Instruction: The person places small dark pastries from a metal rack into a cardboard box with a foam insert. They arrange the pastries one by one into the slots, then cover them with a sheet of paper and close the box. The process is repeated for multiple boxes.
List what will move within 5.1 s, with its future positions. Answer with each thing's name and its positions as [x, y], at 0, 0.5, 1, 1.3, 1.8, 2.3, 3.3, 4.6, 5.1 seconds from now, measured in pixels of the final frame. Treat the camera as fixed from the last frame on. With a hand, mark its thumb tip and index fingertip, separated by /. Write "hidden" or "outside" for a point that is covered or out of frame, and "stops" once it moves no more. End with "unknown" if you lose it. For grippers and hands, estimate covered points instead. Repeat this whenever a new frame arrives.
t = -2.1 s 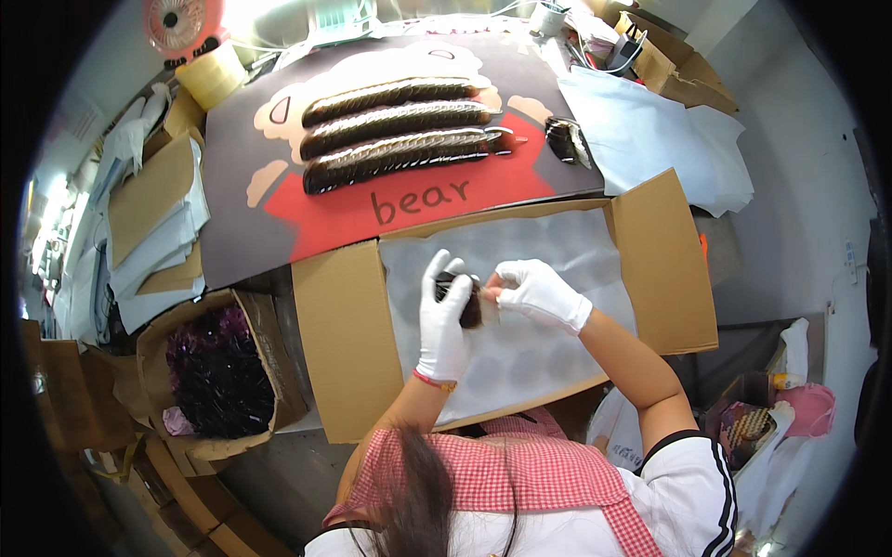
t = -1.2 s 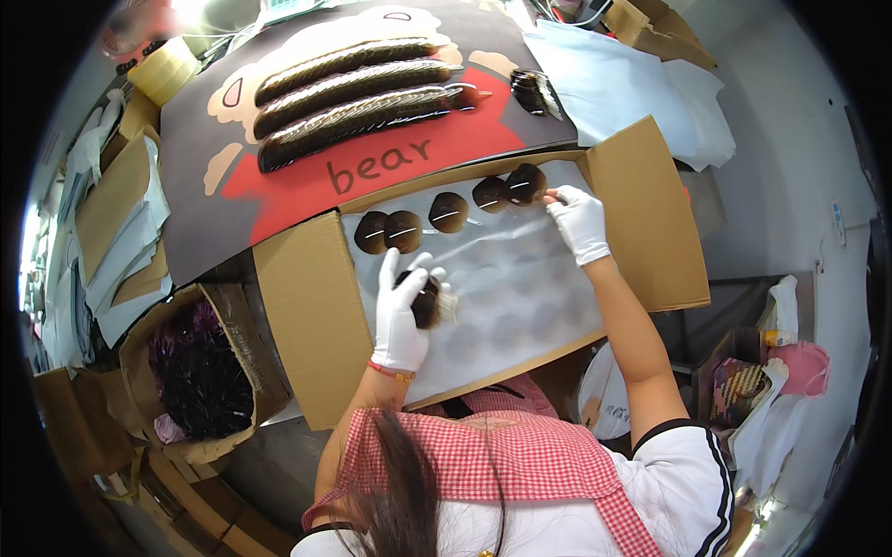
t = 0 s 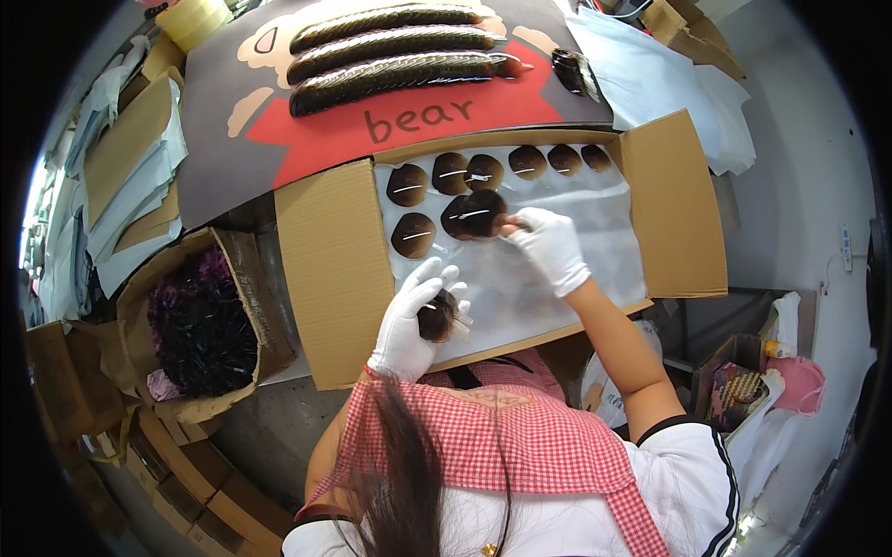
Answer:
stack of brown tinted lenses: [438, 315] [435, 255] [480, 269] [460, 324] [450, 327] [443, 349] [440, 339] hidden hidden
left hand: [433, 282]/[436, 259] [436, 219]/[413, 203] [490, 246]/[482, 220] [469, 316]/[453, 271] [454, 335]/[448, 298] [446, 327]/[449, 305] [413, 347]/[405, 295] [465, 201]/[465, 171] [499, 142]/[503, 115]
right hand: [505, 229]/[512, 223] [621, 215]/[627, 209] [506, 287]/[510, 275] [491, 327]/[494, 305] [474, 329]/[480, 320] [571, 271]/[577, 264] [466, 358]/[472, 348] [539, 217]/[534, 185] [573, 53]/[579, 54]

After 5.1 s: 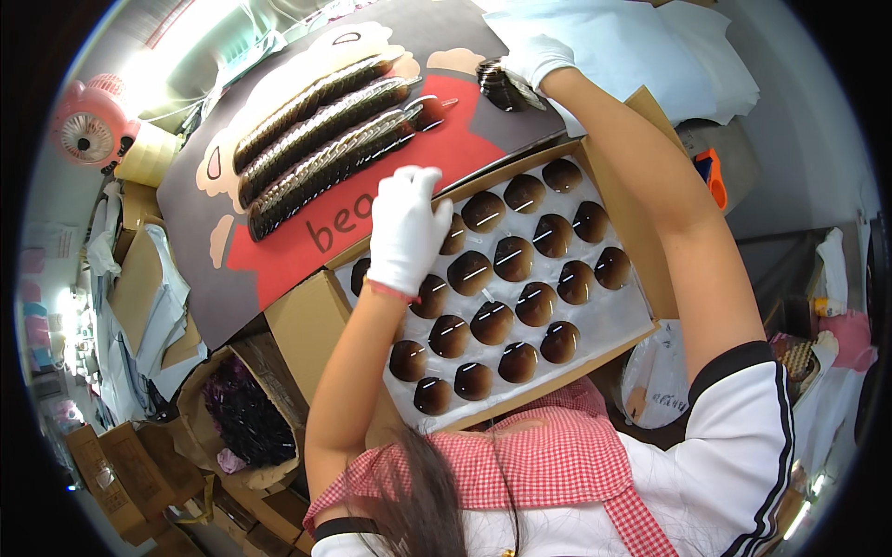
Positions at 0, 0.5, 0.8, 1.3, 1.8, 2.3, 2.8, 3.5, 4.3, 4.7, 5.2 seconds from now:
translucent white paper sheet: hidden hidden hidden hidden hidden hidden hidden [622, 49] [601, 46] [637, 14] [504, 308]
left hand: [444, 203]/[435, 175] [442, 105]/[430, 99] [449, 85]/[437, 79] [197, 334]/[205, 322] [306, 398]/[302, 371] [490, 348]/[501, 303] [569, 370]/[592, 325] [587, 356]/[598, 318] [567, 371]/[573, 342] [524, 366]/[526, 339] [456, 358]/[424, 309]
right hand: [505, 56]/[515, 53] [529, 101]/[528, 100] [613, 324]/[619, 317] [581, 246]/[576, 228] [496, 57]/[509, 56] [596, 213]/[591, 215] [629, 176]/[627, 160] [598, 107]/[580, 81] [599, 96]/[606, 85] outside [546, 383]/[516, 361]

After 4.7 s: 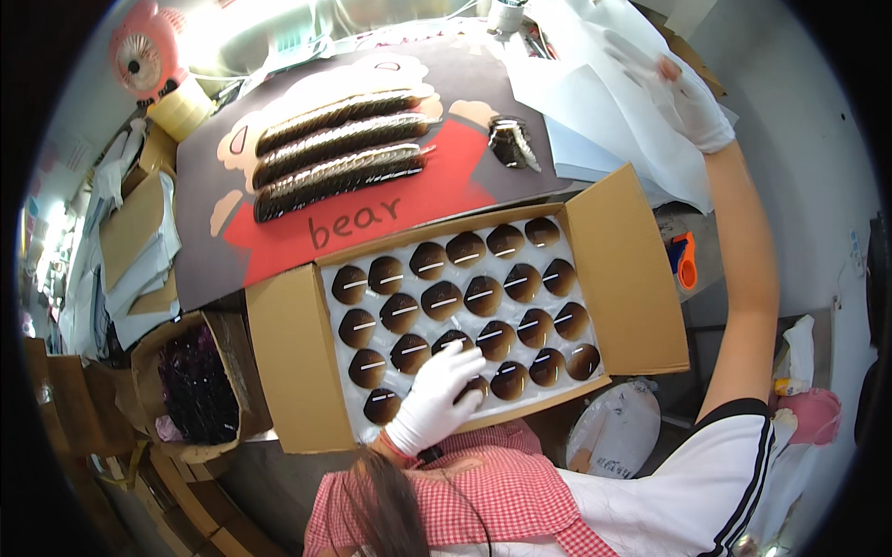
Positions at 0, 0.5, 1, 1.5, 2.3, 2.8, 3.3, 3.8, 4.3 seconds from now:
stack of brown tinted lenses: [337, 180] [337, 180] [337, 180] [337, 180] [365, 196] [394, 359] [395, 367] [398, 331] [407, 379]
translucent white paper sheet: [634, 97] [473, 327] [450, 336] stops
left hand: [476, 393]/[482, 367] [414, 372]/[394, 323] [361, 361]/[338, 312] [340, 265]/[310, 218] [368, 200]/[343, 178] [402, 353]/[386, 313] [380, 340]/[380, 317] [386, 303]/[382, 285] [422, 378]/[415, 338]
right hand: [647, 67]/[632, 74] [493, 413]/[469, 386] [486, 307]/[486, 263] [452, 235]/[450, 200] [358, 171]/[367, 174] [416, 352]/[425, 347] [452, 268]/[461, 262] [554, 246]/[560, 240] [431, 387]/[439, 376]

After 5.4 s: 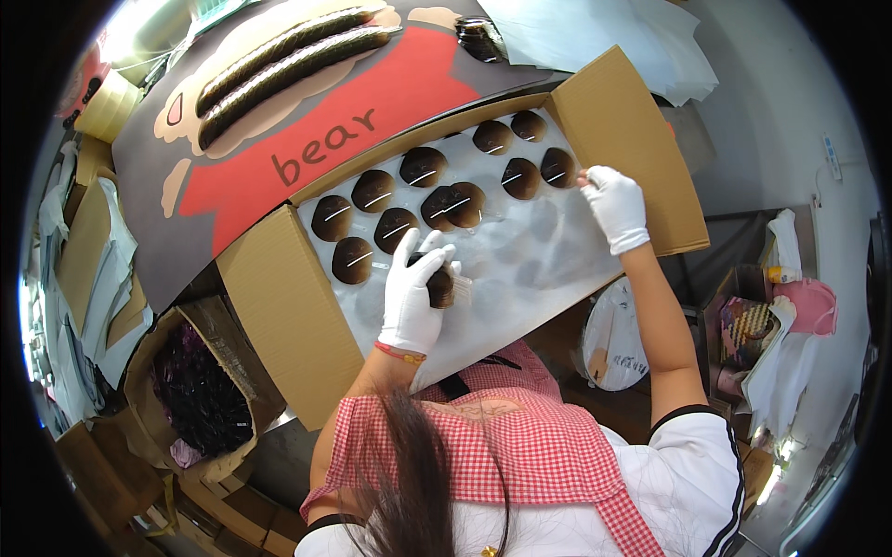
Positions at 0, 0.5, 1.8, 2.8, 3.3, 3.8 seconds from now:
stack of brown tinted lenses: [436, 283] [428, 342] [444, 341] hidden hidden hidden
left hand: [433, 252]/[420, 229] [439, 334]/[420, 301] [452, 335]/[442, 299] [475, 330]/[486, 314] [451, 233]/[447, 218] [456, 200]/[463, 179]
right hand: [575, 184]/[580, 181] [454, 344]/[457, 331] [467, 359]/[474, 345] [613, 251]/[618, 248] [440, 182]/[445, 175] [479, 80]/[488, 70]

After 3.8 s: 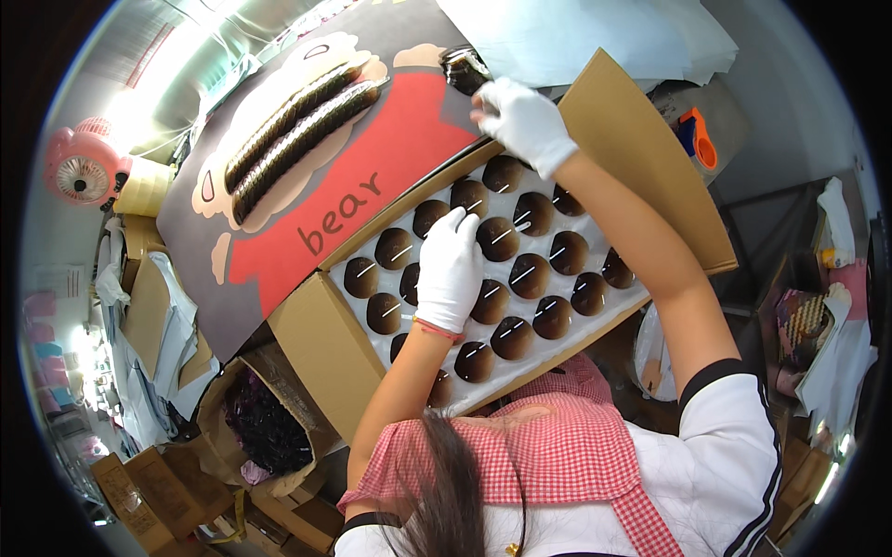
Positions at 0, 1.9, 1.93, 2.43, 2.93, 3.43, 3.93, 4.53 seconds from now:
translucent white paper sheet: hidden [567, 18] [567, 18] [552, 17] [527, 46] [500, 257] [469, 286] [493, 280]
left hand: [473, 244]/[476, 223] [548, 331]/[556, 301] [547, 332]/[555, 302] [526, 325]/[529, 301] [533, 316]/[511, 261] [444, 364]/[434, 326] [450, 290]/[396, 251] [355, 252]/[292, 225]
right hand: [473, 118]/[481, 104] [540, 74]/[545, 71] [540, 74]/[545, 71] [543, 11]/[538, 28] [630, 167]/[612, 146] [553, 312]/[532, 248] [469, 262]/[445, 209] [454, 150]/[443, 120]

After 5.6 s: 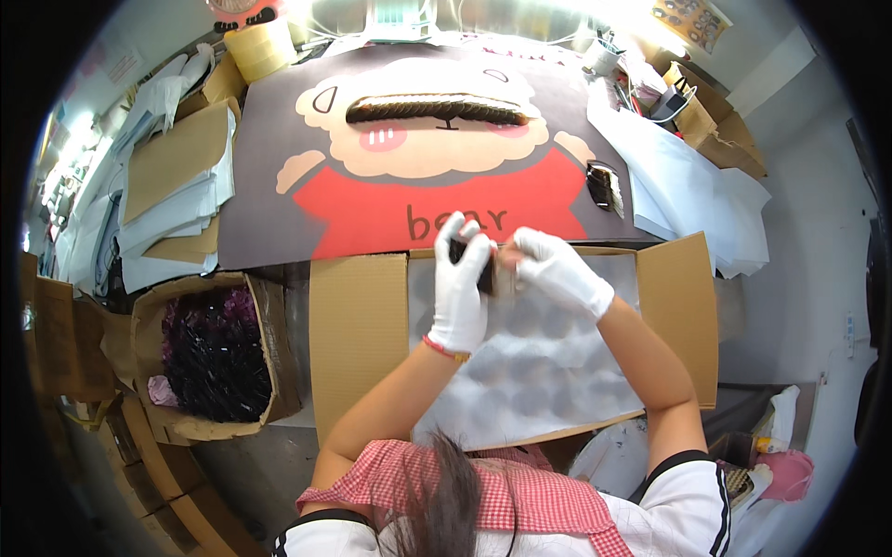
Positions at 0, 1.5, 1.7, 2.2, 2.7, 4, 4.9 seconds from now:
stack of brown tinted lenses: [477, 265] [511, 364] [487, 390] [461, 413] [491, 385] [464, 439] [461, 436]
left hand: [479, 245]/[461, 217] [519, 342]/[510, 314] [502, 385]/[496, 347] [465, 387]/[469, 364] [498, 373]/[494, 338] [467, 414]/[469, 392] [460, 435]/[462, 406]
right hand: [503, 255]/[505, 261] [535, 374]/[539, 362] [506, 397]/[513, 391] [535, 329]/[542, 323] [632, 326]/[637, 322] [579, 373]/[585, 367] [474, 453]/[481, 445]

